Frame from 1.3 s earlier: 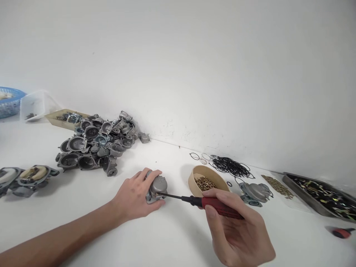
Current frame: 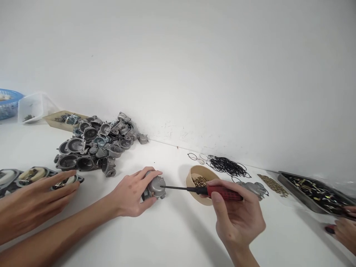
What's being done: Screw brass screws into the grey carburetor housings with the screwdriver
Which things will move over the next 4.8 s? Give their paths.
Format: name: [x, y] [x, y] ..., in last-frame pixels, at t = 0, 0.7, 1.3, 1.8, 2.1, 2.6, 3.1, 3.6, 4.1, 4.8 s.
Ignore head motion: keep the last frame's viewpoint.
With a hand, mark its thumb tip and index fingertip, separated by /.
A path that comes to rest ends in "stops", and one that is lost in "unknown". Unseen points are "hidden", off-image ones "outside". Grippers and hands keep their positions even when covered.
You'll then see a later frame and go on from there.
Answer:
red-handled screwdriver: [206, 191] [194, 195] [198, 196] [211, 194] [220, 191] [219, 189] [215, 188] [198, 188] [198, 187] [212, 162]
small brass screw: hidden hidden [137, 223] hidden hidden hidden hidden [150, 194] [155, 197] hidden
left hand: [152, 196]/[162, 175] [153, 197]/[162, 175] [131, 223]/[138, 212] [134, 218]/[144, 219] [128, 217]/[138, 218] [137, 205]/[143, 199] [147, 195]/[144, 187] [151, 197]/[151, 190] [151, 197]/[157, 197] [159, 208]/[164, 193]
right hand: [211, 191]/[221, 182] [204, 196]/[206, 188] [207, 196]/[210, 188] [222, 192]/[228, 184] [232, 189]/[236, 182] [229, 187]/[234, 181] [225, 186]/[228, 179] [204, 185]/[203, 178] [205, 184]/[203, 177] [216, 158]/[224, 148]

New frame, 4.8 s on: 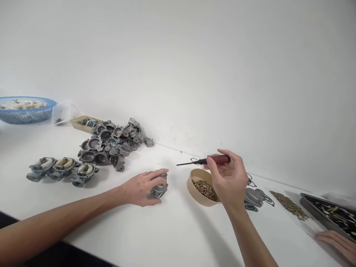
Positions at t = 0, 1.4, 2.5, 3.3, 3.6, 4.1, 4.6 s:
red-handled screwdriver: [205, 161] [177, 166] stops
left hand: [160, 201]/[165, 187] [159, 194]/[163, 178] [160, 196]/[164, 180] [159, 194]/[164, 180] stops
right hand: [207, 157]/[215, 150] [180, 162]/[173, 153] [179, 165]/[171, 151] [178, 164]/[171, 148] [178, 163]/[170, 149] [176, 166]/[170, 154] [173, 168]/[170, 152]

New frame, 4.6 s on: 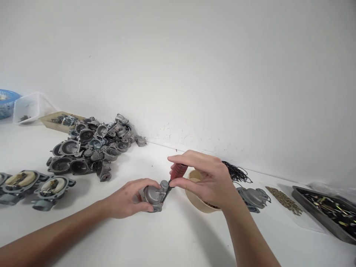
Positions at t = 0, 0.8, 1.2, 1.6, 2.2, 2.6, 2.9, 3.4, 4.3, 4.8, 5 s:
red-handled screwdriver: [174, 180] [171, 184] [173, 179] [173, 181] [175, 177] [185, 168] [177, 177] stops
left hand: [153, 208]/[159, 189] [154, 210]/[157, 191] [153, 211]/[158, 190] [153, 213]/[157, 190] [153, 212]/[156, 188] [150, 204]/[152, 183] [151, 204]/[151, 186] [152, 203]/[152, 186] [154, 205]/[152, 178] [154, 204]/[151, 181] [154, 204]/[151, 182]
right hand: [170, 182]/[167, 162] [175, 182]/[165, 168] [172, 180]/[166, 158] [173, 186]/[172, 164] [169, 176]/[169, 155] [182, 166]/[187, 145] [172, 175]/[172, 156] [170, 174]/[169, 157] stops

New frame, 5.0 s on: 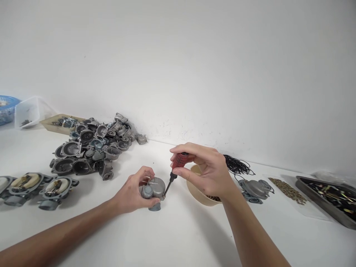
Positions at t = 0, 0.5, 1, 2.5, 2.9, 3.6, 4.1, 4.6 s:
right hand: [172, 169]/[169, 153] [174, 168]/[173, 152] [176, 165]/[171, 147] [180, 164]/[171, 144] [176, 172]/[166, 154] [172, 175]/[165, 154] [175, 173]/[165, 149] [172, 173]/[163, 150]

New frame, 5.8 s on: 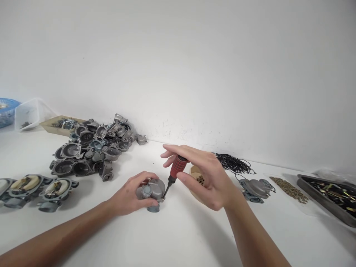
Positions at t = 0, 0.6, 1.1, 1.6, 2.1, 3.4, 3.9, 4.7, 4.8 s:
red-handled screwdriver: [174, 175] [171, 177] [171, 180] [170, 175] [207, 159] [213, 187] stops
grey carburetor with closed cover: [152, 193] [151, 193] [152, 193] [153, 194] [153, 194] [156, 194] [163, 206] [301, 203] [294, 201]
left hand: [157, 201]/[157, 181] [157, 202]/[158, 181] [157, 202]/[158, 181] [157, 201]/[157, 182] [156, 200]/[157, 179] [143, 189]/[155, 181] [142, 196]/[158, 183] [144, 205]/[158, 207] [144, 205]/[158, 208]
right hand: [175, 171]/[163, 150] [169, 175]/[160, 156] [173, 175]/[161, 162] [165, 173]/[167, 168] [214, 160]/[217, 156] [166, 210]/[163, 182] [159, 219]/[160, 185] [288, 196]/[312, 197] [276, 194]/[296, 193]

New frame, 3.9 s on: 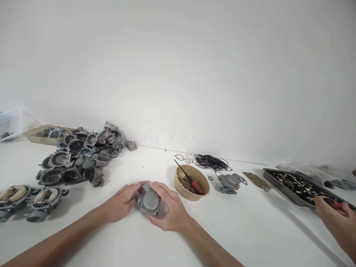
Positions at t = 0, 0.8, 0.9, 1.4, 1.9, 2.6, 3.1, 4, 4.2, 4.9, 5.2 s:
red-handled screwdriver: [191, 180] [191, 180] [191, 180] [191, 180] [191, 180] [190, 178] [189, 176] [202, 171] [201, 175] [212, 180] [207, 178]
grey carburetor with closed cover: [151, 201] [261, 190] [257, 188] [252, 187] [251, 185] [260, 190] stops
open carburetor with cream float: [46, 202] [46, 202] [46, 202] [46, 202] [46, 202] [51, 198] [54, 196] [150, 198] [150, 195] [152, 194] [150, 189]
left hand: [132, 197]/[147, 184] [134, 204]/[147, 205] [134, 205]/[147, 206] [134, 206]/[147, 208] [135, 205]/[147, 207] [91, 175]/[93, 159] [61, 195]/[61, 187] [144, 205]/[157, 192] [149, 214]/[150, 176] [153, 208]/[154, 184] [152, 202]/[151, 180]
right hand: [147, 214]/[148, 183] [251, 184]/[268, 184] [243, 184]/[258, 182] [239, 185]/[249, 178] [244, 186]/[254, 177] [188, 180]/[186, 175] [190, 179]/[186, 174] [202, 174]/[197, 169] [203, 176]/[197, 173] [182, 163]/[179, 162] [109, 165]/[111, 156]

